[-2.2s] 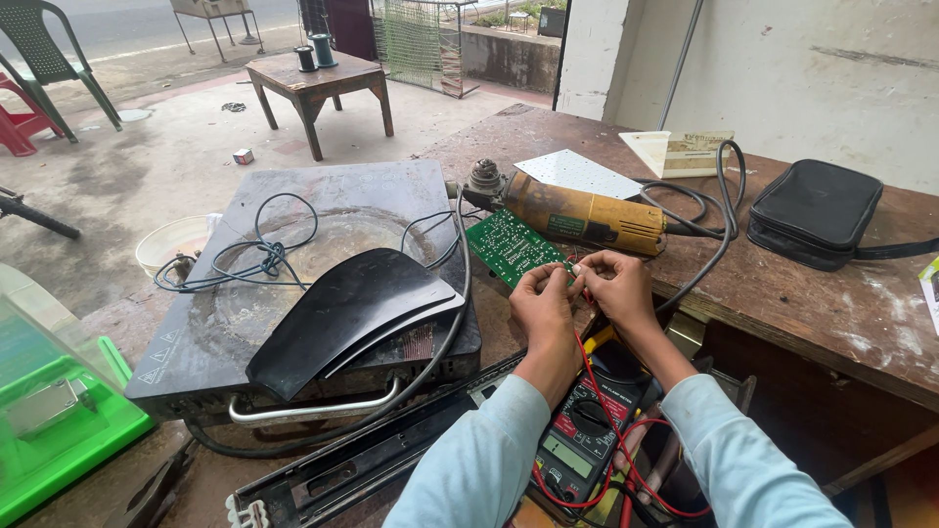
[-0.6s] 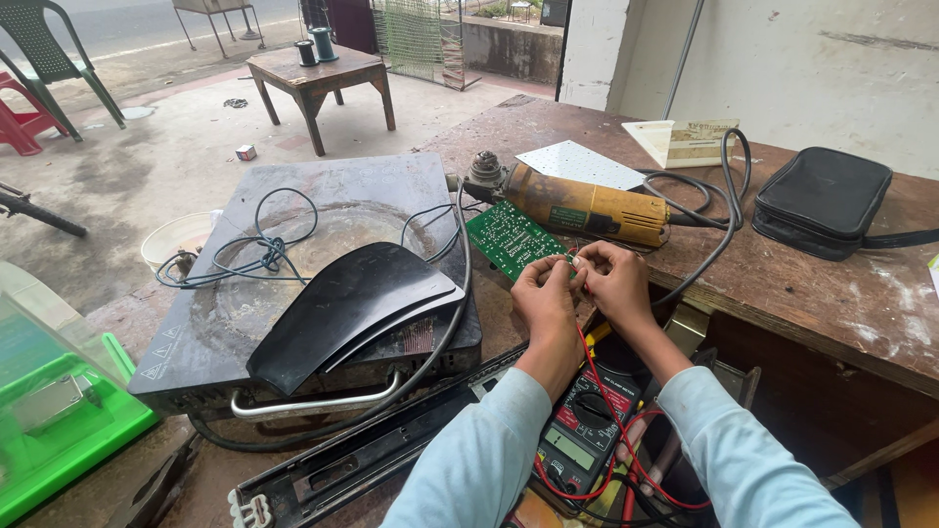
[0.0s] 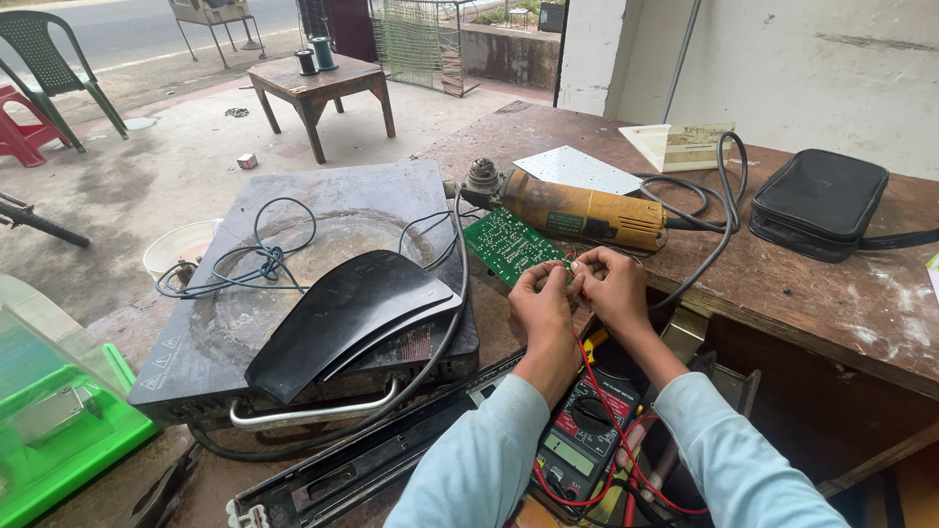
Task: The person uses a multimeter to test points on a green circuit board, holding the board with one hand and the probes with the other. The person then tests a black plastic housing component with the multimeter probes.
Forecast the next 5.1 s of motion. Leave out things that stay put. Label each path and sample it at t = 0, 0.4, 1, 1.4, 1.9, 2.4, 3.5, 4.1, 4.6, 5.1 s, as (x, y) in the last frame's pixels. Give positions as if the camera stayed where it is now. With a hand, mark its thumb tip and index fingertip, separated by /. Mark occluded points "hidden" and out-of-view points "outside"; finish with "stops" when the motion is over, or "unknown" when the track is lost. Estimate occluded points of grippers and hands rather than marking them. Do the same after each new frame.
black multimeter probe lead: (588, 301) (589, 300) (587, 300) (588, 299) (590, 298) (599, 302) (609, 308) (612, 307) (607, 309) (604, 311)

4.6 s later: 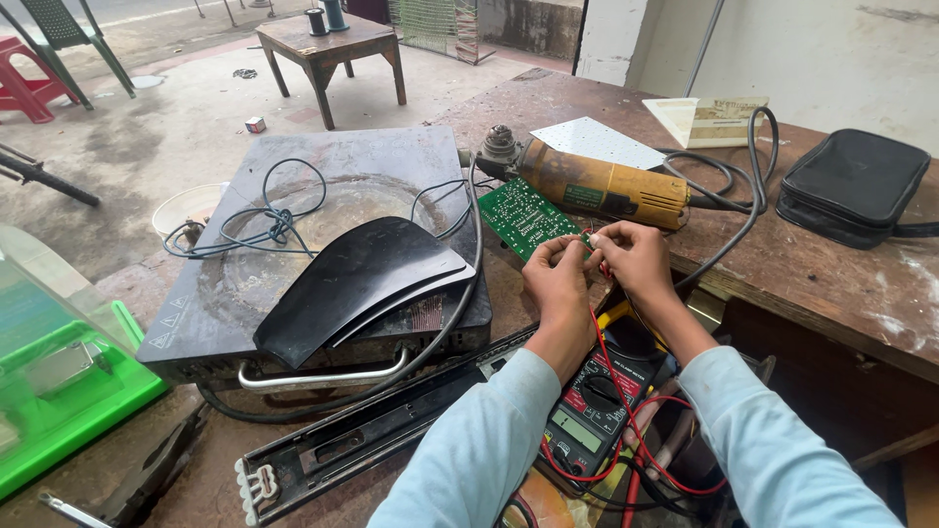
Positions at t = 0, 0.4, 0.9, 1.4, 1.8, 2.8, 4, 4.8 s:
green circuit board: (528, 221) (526, 221) (523, 222) (523, 223) (523, 223) (525, 226) (533, 227) (544, 244)
black multimeter probe lead: (618, 289) (614, 290) (615, 294) (614, 296) (614, 295) (634, 292) (646, 289) (667, 293)
right hand: (595, 240)/(593, 243) (591, 247)/(590, 248) (588, 244)/(588, 247) (589, 245)/(588, 247) (587, 245)/(586, 246) (637, 235)/(635, 239) (646, 252)/(648, 241) (652, 283)/(648, 291)

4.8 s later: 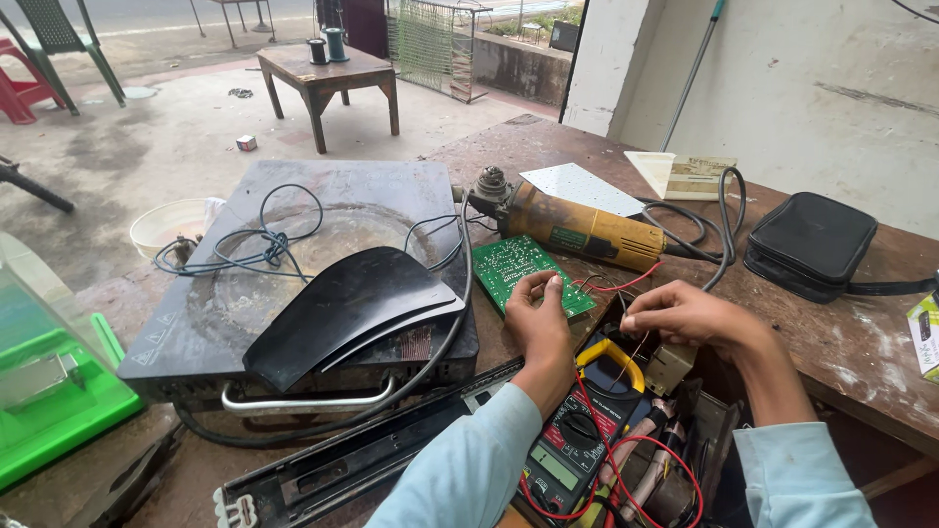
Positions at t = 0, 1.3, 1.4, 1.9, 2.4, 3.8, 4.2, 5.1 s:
red multimeter probe lead: (582, 390) (585, 385) (585, 387) (583, 386) (580, 387) (578, 363) (576, 364) (577, 374)
black multimeter probe lead: (643, 334) (646, 316) (645, 319) (643, 320) (640, 324) (623, 323) (639, 331) (640, 335)
left hand: (557, 277)/(556, 276) (586, 276)/(600, 288) (590, 278)/(599, 291) (594, 286)/(594, 287) (589, 283)/(590, 287) (556, 264)/(569, 265) (540, 264)/(554, 269) (533, 271)/(539, 274)
right hand: (629, 324)/(625, 331) (640, 256)/(634, 248) (640, 257)/(630, 250) (635, 262)/(627, 255) (630, 264)/(625, 258) (612, 272)/(622, 278) (609, 277)/(612, 304) (607, 279)/(603, 288)

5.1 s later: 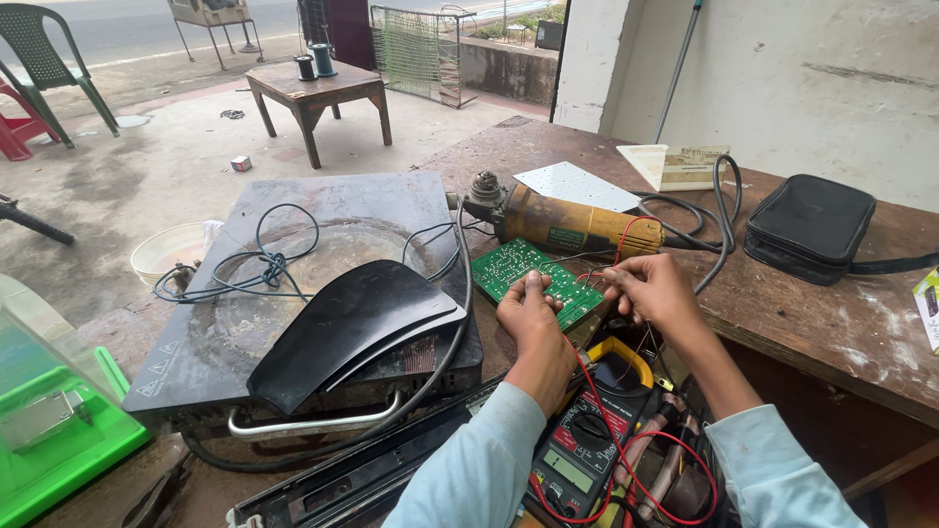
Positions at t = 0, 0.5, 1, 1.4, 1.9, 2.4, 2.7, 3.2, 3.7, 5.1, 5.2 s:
red multimeter probe lead: (585, 373) (589, 374) (587, 363) (584, 365) (578, 366) (572, 362) (572, 361) (574, 358) stops
black multimeter probe lead: (646, 329) (643, 330) (633, 331) (613, 318) (605, 316) (599, 315) (599, 314) (600, 312) (601, 313) (637, 327) (645, 326)
left hand: (534, 272)/(540, 274) (546, 272)/(544, 262) (551, 276)/(560, 265) (551, 279)/(556, 266) (554, 279)/(565, 269) (546, 273)/(555, 269) (545, 271)/(553, 267) (547, 270)/(555, 266) (548, 270)/(555, 266) (539, 271)/(546, 267) (539, 269)/(545, 265)
right hand: (608, 275)/(605, 284) (604, 278)/(603, 280) (598, 286)/(594, 279) (593, 290)/(592, 283) (592, 292)/(588, 285) (588, 291)/(587, 287) (586, 291)/(588, 289) (587, 290)/(588, 288) (589, 290)/(588, 286) (609, 278)/(604, 280) (622, 276)/(617, 277)

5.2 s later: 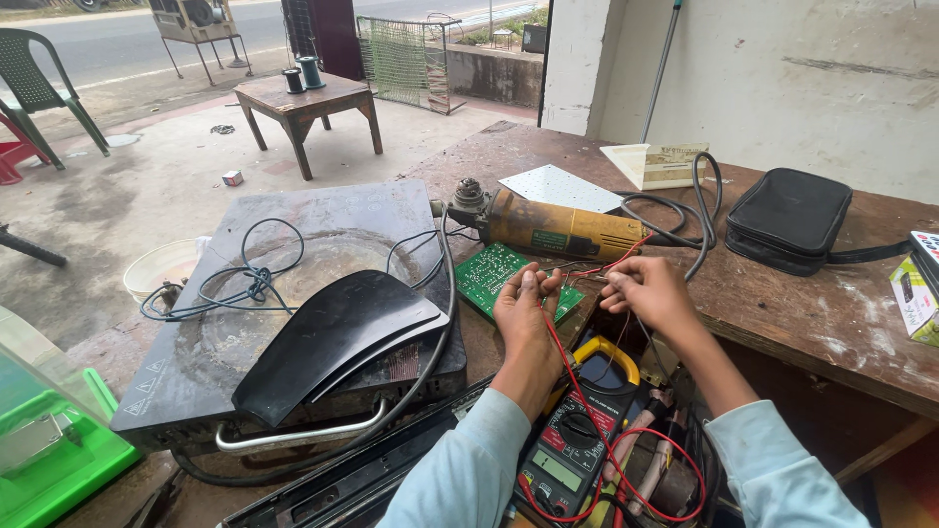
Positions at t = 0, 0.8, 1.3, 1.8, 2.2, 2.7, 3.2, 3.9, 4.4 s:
red multimeter probe lead: (563, 353) (564, 344) (566, 355) (574, 365) (577, 368) (583, 350) (585, 347) (583, 361) (579, 347)
black multimeter probe lead: (637, 323) (623, 307) (664, 312) (672, 315) (678, 324) (633, 334) (635, 328) (642, 312) (637, 316)
left hand: (528, 272)/(535, 267) (558, 264)/(561, 271) (551, 268)/(561, 285) (600, 285)/(607, 296) (588, 277)/(591, 288) (564, 276)/(563, 263) (563, 268)/(566, 257) (558, 266)/(572, 256) (564, 254)/(575, 242)
right hand: (612, 275)/(606, 276) (603, 328)/(625, 324) (646, 265)/(647, 278) (636, 254)/(629, 265) (636, 256)/(641, 276) (602, 319)/(599, 318) (601, 303)/(594, 299) (616, 270)/(599, 267) (611, 271)/(612, 296)

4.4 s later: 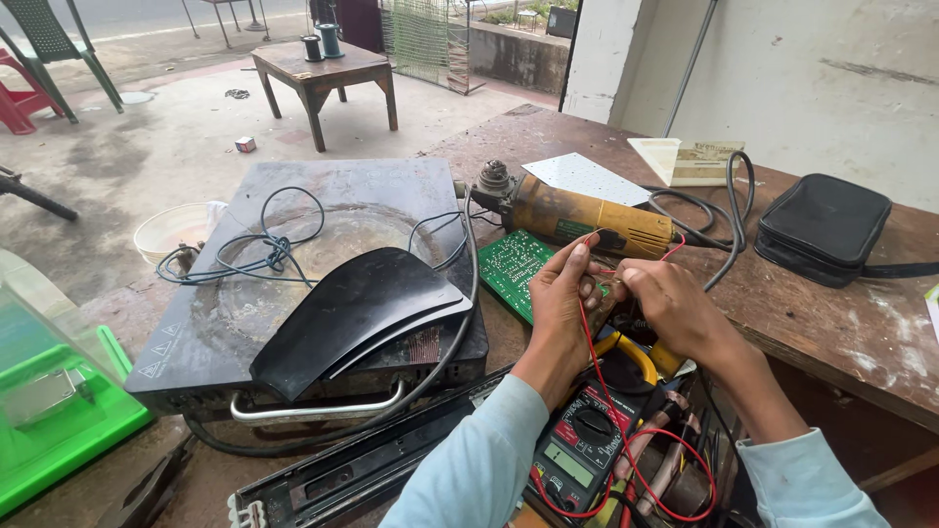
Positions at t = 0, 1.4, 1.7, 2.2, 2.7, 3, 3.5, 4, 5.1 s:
red multimeter probe lead: (590, 342) (591, 326) (591, 326) (576, 328) (577, 332) (575, 339) (552, 332) (557, 329) (550, 346)
left hand: (583, 246)/(595, 234) (587, 244)/(592, 232) (583, 239)/(590, 229) (563, 228)/(568, 224) (558, 242)/(563, 242) (571, 246)/(576, 247) (544, 238)/(548, 241) (549, 232)/(551, 233) (564, 259)/(565, 266)
right hand: (630, 267)/(628, 292) (625, 279)/(607, 284) (630, 280)/(606, 272) (628, 282)/(605, 282) (642, 281)/(614, 277) (636, 285)/(608, 285) (625, 280)/(605, 287) (623, 264)/(609, 278) (619, 265)/(611, 279)

